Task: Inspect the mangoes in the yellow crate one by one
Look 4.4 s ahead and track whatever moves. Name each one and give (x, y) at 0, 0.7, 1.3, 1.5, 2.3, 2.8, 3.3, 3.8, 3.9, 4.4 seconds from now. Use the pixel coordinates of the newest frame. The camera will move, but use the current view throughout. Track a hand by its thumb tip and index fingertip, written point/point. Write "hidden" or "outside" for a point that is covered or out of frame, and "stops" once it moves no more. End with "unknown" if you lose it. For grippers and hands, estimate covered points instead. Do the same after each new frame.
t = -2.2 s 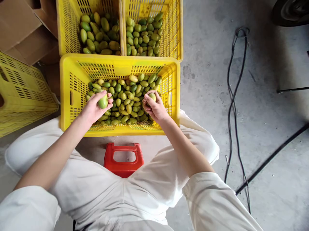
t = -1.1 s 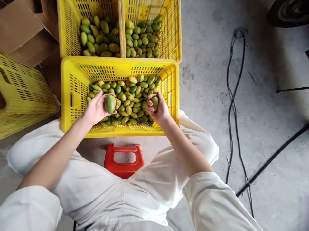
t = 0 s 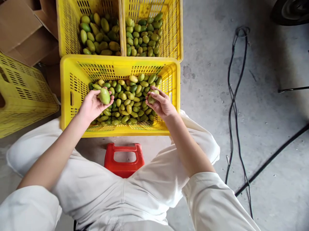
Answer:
large green mango: (104, 96) (96, 100) (100, 103) (99, 102) (105, 97) (95, 98) (99, 94) (95, 98) (96, 100) (108, 100)
left hand: (101, 88)/(105, 89) (98, 84)/(101, 92) (107, 94)/(105, 95) (104, 95)/(109, 86) (100, 88)/(102, 88) (97, 89)/(95, 89) (94, 82)/(99, 84) (97, 87)/(95, 86) (96, 85)/(96, 87) (103, 86)/(109, 91)
right hand: (150, 92)/(153, 89) (153, 88)/(151, 84) (154, 88)/(156, 91) (157, 86)/(153, 86) (163, 83)/(157, 86) (153, 89)/(157, 91) (154, 90)/(153, 88) (156, 87)/(156, 91) (158, 85)/(155, 89) (156, 88)/(159, 89)

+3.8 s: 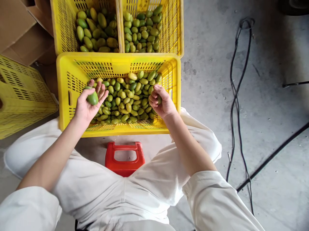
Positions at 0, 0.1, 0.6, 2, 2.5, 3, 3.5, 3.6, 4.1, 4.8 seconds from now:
large green mango: (92, 97) (93, 99) (105, 99) (108, 98) (97, 98) (101, 100) (107, 98) (107, 99) (107, 98) (98, 103)
small olive-green mango: (158, 98) (156, 94) (158, 95) (150, 98) (152, 92) (155, 96) (147, 91) (147, 91) (158, 93) (151, 94)
left hand: (94, 85)/(91, 85) (93, 83)/(92, 86) (99, 84)/(106, 90) (107, 93)/(111, 90) (103, 91)/(102, 91) (102, 88)/(102, 92) (103, 86)/(108, 91) (106, 87)/(109, 92) (104, 87)/(105, 89) (102, 86)/(103, 95)
right hand: (155, 84)/(156, 88) (157, 82)/(154, 87) (155, 85)/(159, 87) (147, 93)/(149, 91) (150, 89)/(150, 84) (148, 90)/(151, 90) (148, 90)/(150, 86) (149, 88)/(151, 88) (165, 76)/(152, 90) (152, 86)/(148, 86)

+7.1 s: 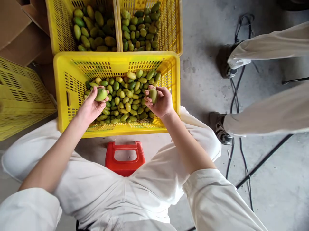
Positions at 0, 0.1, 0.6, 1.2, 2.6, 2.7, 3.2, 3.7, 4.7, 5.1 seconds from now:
large green mango: (101, 95) (102, 95) (95, 92) (91, 91) (92, 89) (92, 89) (78, 87) (85, 96) (82, 87) (91, 94)
small olive-green mango: (153, 95) (154, 95) (155, 88) (160, 85) (153, 93) (157, 92) (150, 93) (158, 94) (162, 97) (155, 95)
left hand: (98, 83)/(102, 87) (98, 83)/(103, 87) (90, 82)/(97, 86) (84, 78)/(93, 83) (83, 77)/(91, 78) (84, 77)/(91, 78) (75, 74)/(83, 79) (86, 84)/(87, 89) (78, 74)/(86, 81) (87, 79)/(91, 84)
right hand: (155, 84)/(150, 87) (156, 82)/(153, 89) (158, 79)/(154, 86) (164, 76)/(159, 79) (156, 78)/(150, 86) (160, 77)/(154, 88) (151, 86)/(149, 83) (159, 80)/(154, 91) (161, 87)/(163, 90) (154, 87)/(158, 89)

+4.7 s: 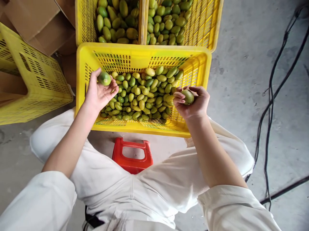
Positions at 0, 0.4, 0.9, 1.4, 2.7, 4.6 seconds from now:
large green mango: (104, 78) (112, 86) (107, 75) (102, 85) (103, 91) (119, 15)
small olive-green mango: (187, 97) (180, 94) (174, 91) (181, 95) (182, 94) hidden
left hand: (102, 64)/(108, 72) (110, 70)/(113, 76) (101, 63)/(107, 71) (101, 68)/(104, 72) (105, 75)/(103, 80) outside
right hand: (189, 85)/(190, 88) (180, 85)/(184, 87) (174, 87)/(176, 83) (182, 81)/(178, 89) (181, 86)/(183, 89) (158, 103)/(163, 95)

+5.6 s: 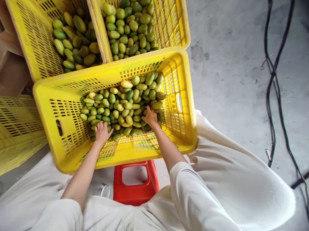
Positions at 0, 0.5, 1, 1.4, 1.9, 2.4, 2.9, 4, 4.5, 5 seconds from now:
yellow mango: hidden hidden (132, 115) (96, 144) (98, 155) (103, 155) (102, 160) (103, 156) (110, 156) (98, 159)
light green mango: hidden hidden hidden (144, 120) (144, 145) (142, 145) (141, 144) (135, 151) (143, 147) (144, 147)
left hand: (112, 128)/(109, 124) (160, 110)/(160, 101) (136, 118)/(133, 112) (92, 145)/(94, 138) (89, 149)/(97, 149) (98, 156)/(102, 148) (100, 156)/(102, 149) (96, 155)/(102, 149) (105, 159)/(104, 151) (92, 155)/(98, 149)

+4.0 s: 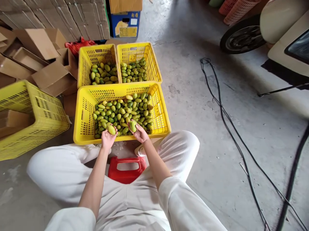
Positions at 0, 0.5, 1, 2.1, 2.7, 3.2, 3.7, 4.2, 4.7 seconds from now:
right hand: (134, 126)/(133, 119) (142, 120)/(136, 123) (141, 121)/(136, 122) (137, 122)/(135, 124) (138, 119)/(134, 122) (140, 119)/(137, 122) (140, 119)/(137, 121) (140, 119)/(136, 123) (138, 123)/(138, 123)

